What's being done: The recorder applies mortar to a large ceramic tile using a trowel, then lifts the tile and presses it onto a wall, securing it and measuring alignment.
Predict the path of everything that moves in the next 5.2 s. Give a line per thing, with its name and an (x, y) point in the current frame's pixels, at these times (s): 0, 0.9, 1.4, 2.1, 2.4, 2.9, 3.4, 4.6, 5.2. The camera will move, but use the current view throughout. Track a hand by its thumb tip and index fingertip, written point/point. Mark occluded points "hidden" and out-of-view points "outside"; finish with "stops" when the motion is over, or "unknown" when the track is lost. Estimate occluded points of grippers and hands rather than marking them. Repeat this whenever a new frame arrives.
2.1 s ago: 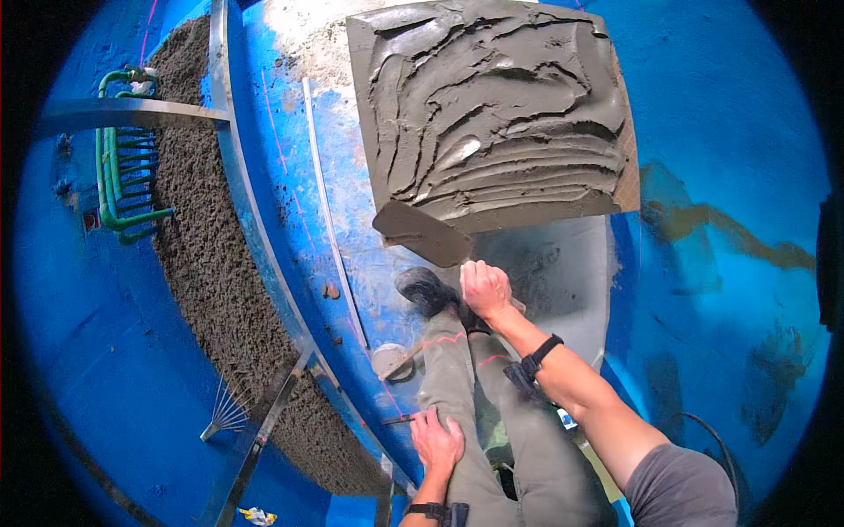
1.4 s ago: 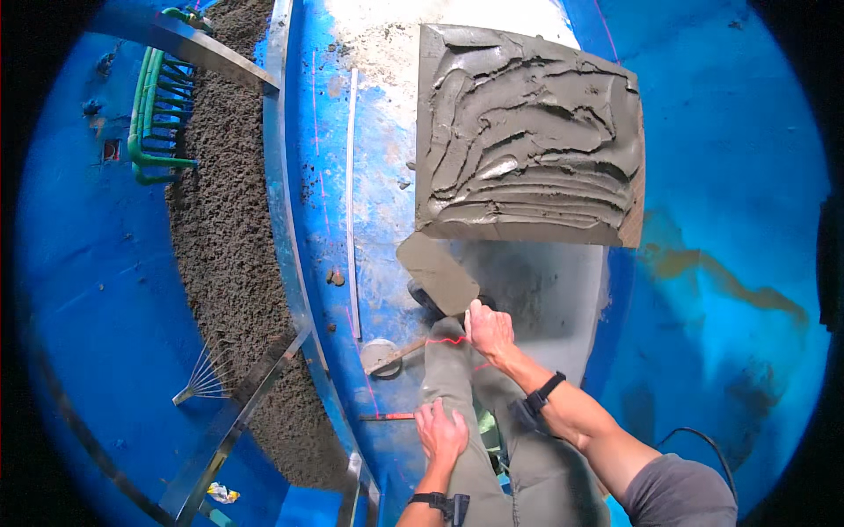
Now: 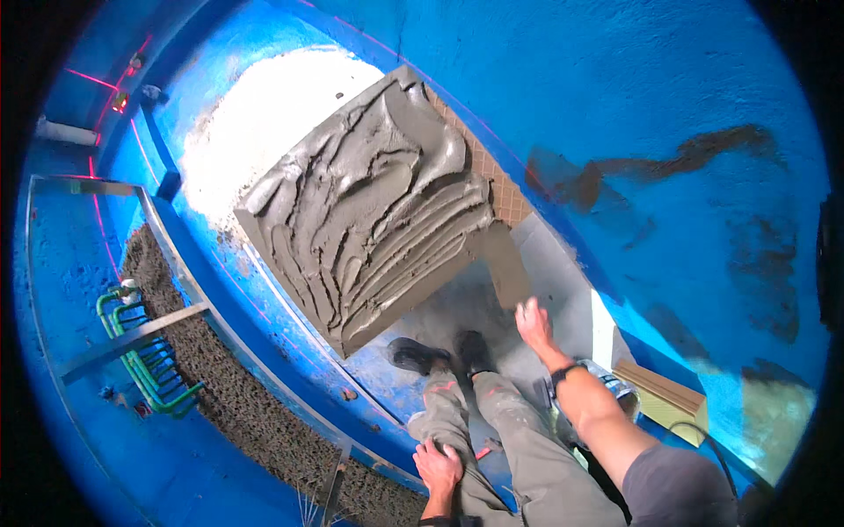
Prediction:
mortar trowel with wooden handle: (510, 277) (497, 335) (574, 428) (597, 411) (596, 409) (597, 439) (607, 414) (493, 247) (503, 256)
left hand: (448, 447)/(430, 440) (366, 401)/(356, 389) (350, 369)/(334, 364) (376, 411)/(360, 397) (397, 426)/(382, 405) (407, 420)/(396, 389) (431, 443)/(400, 405) (381, 440)/(346, 422) (377, 440)/(343, 421)
right hand: (518, 306)/(528, 307) (498, 368)/(513, 372) (556, 452)/(560, 455) (590, 410)/(585, 415) (585, 418)/(575, 422) (582, 450)/(573, 456) (587, 442)/(584, 449) (489, 284)/(497, 287) (502, 294)/(504, 298)

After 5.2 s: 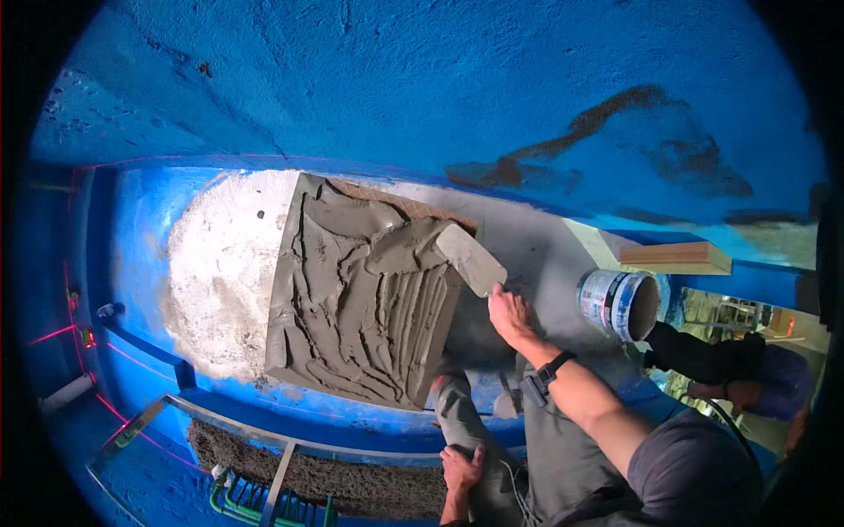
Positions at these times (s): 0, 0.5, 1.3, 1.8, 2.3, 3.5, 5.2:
mortar trowel with wooden handle: (479, 267) (377, 276) (354, 265) (437, 250) (493, 258) (462, 236) (405, 196)
left hand: (483, 447)/(452, 451) (482, 452)/(451, 456) (489, 447)/(459, 452) (482, 447)/(450, 451) (487, 432)/(442, 434) (501, 419)/(463, 429) (502, 409)/(465, 419)
right hand: (497, 297)/(500, 296) (388, 297)/(396, 298) (407, 270)/(410, 268) (462, 278)/(462, 271) (508, 282)/(513, 277) (488, 246)/(498, 253) (410, 222)/(414, 224)

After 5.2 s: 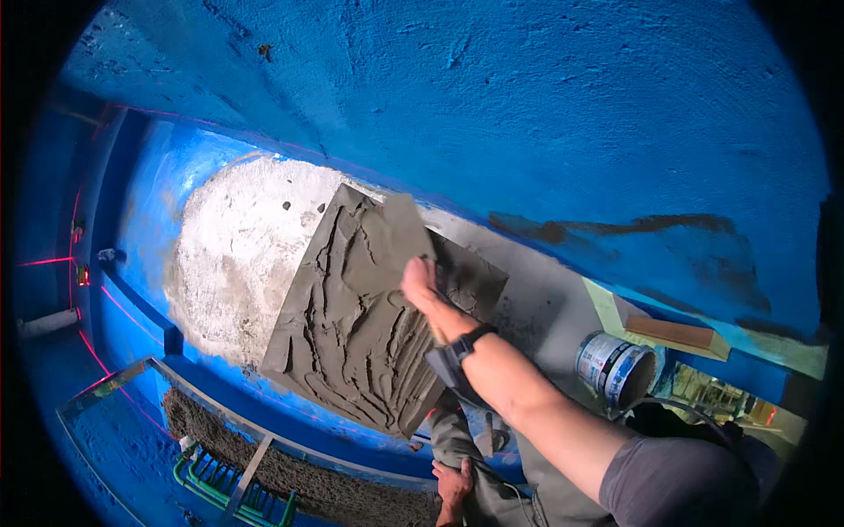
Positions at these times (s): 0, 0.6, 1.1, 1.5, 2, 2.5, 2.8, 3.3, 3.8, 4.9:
mortar trowel with wooden handle: (410, 237) (366, 239) (423, 206) (490, 276) (367, 269) (344, 277) (317, 366) (331, 311) (259, 278) (240, 294)
left hand: (469, 460)/(431, 462) (450, 463)/(414, 469) (471, 447)/(433, 450) (446, 459)/(409, 464) (460, 459)/(427, 467) (455, 469)/(427, 474) (455, 472)/(427, 477) (460, 470)/(433, 475) stops
right hand: (411, 265)/(413, 266) (387, 256)/(397, 264) (409, 240)/(410, 237) (491, 302)/(493, 302) (383, 289)/(394, 284) (372, 299)/(375, 292) (344, 366)/(348, 359) (356, 323)/(365, 311) (280, 291)/(285, 281) (263, 305)/(266, 299)

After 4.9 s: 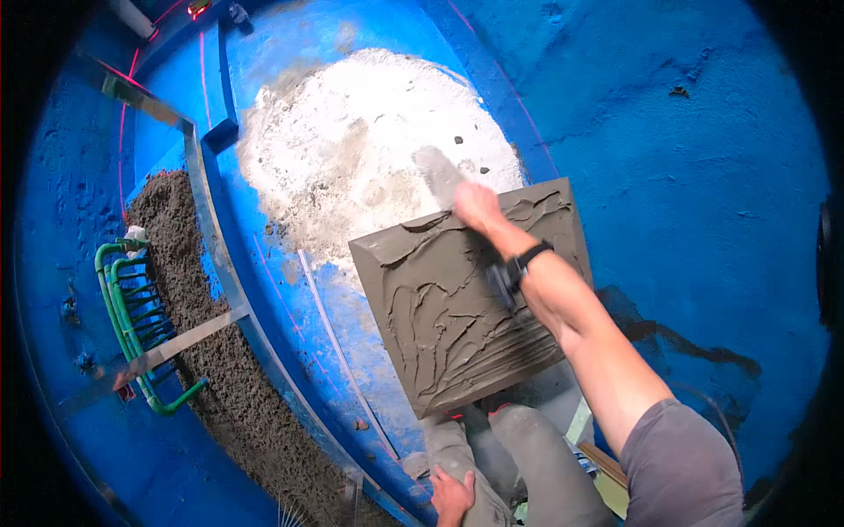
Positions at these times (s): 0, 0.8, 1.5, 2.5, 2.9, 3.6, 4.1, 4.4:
mortar trowel with wooden handle: (444, 182) (586, 310) (568, 505) (555, 492) (549, 489) (596, 461) (553, 374) (484, 384)
left hand: (472, 475)/(432, 469) (451, 469)/(415, 450) (452, 453)/(444, 420) (451, 489)/(450, 452) (450, 494)/(450, 460) (472, 479)/(452, 476) (472, 481)/(453, 481) (474, 481)/(457, 483)
right hand: (459, 210)/(461, 208) (593, 334)/(596, 342) (554, 517)/(555, 520) (545, 492)/(544, 496) (538, 502)/(536, 503) (582, 487)/(582, 493) (553, 411)/(558, 408) (505, 407)/(509, 406)

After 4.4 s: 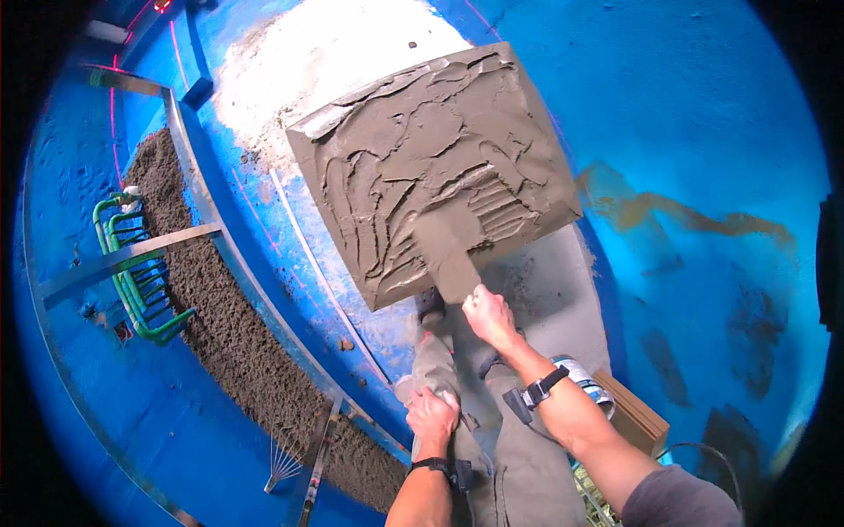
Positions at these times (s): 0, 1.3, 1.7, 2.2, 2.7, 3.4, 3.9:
mortar trowel with wooden handle: (452, 267) (409, 221) (390, 257) (485, 222) (563, 240) (533, 235) (547, 134)
left hand: (449, 394)/(431, 396) (445, 390)/(428, 392) (438, 393)/(421, 395) (439, 391)/(421, 392) (435, 389)/(416, 386) stops
right hand: (479, 296)/(487, 297) (419, 239)/(429, 241) (440, 250)/(445, 247) (506, 246)/(509, 247) (577, 276)/(578, 276) (518, 261)/(520, 269) (556, 166)/(557, 167)

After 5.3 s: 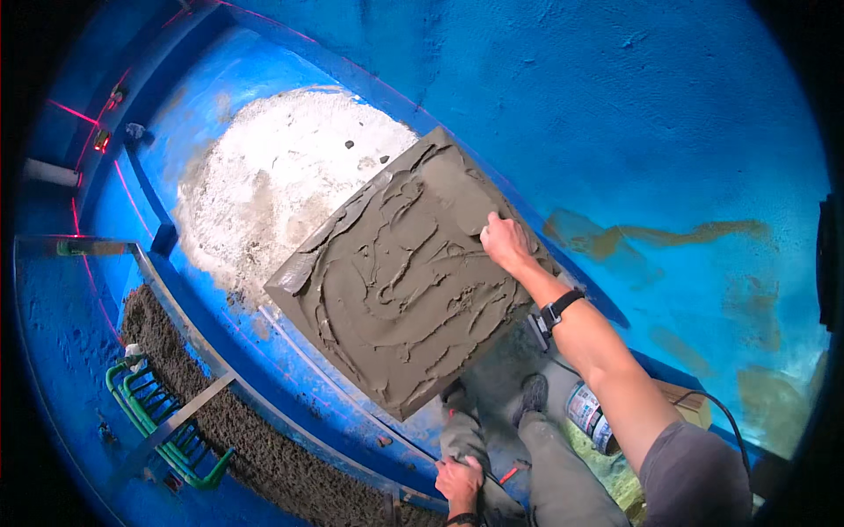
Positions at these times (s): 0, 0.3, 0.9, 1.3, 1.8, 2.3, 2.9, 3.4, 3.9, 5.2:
mortar trowel with wooden handle: (471, 208) (411, 231) (366, 277) (344, 298) (337, 319) (337, 295) (292, 317) (301, 250) (323, 293) (444, 358)
left hand: (469, 457)/(451, 459) (469, 457)/(451, 459) (472, 456)/(455, 461) (475, 457)/(459, 463) (475, 457)/(462, 464) (482, 451)/(471, 456) (489, 443)/(478, 452) (492, 437)/(480, 447) (482, 438)/(470, 449) (479, 466)/(442, 457)
right hand: (481, 230)/(488, 227) (450, 238)/(454, 234) (389, 306)/(396, 301) (370, 324)/(374, 320) (368, 331)/(373, 325) (362, 317)/(371, 308) (319, 314)/(325, 310) (324, 259)/(333, 255) (355, 300)/(362, 298) (484, 363)/(486, 360)

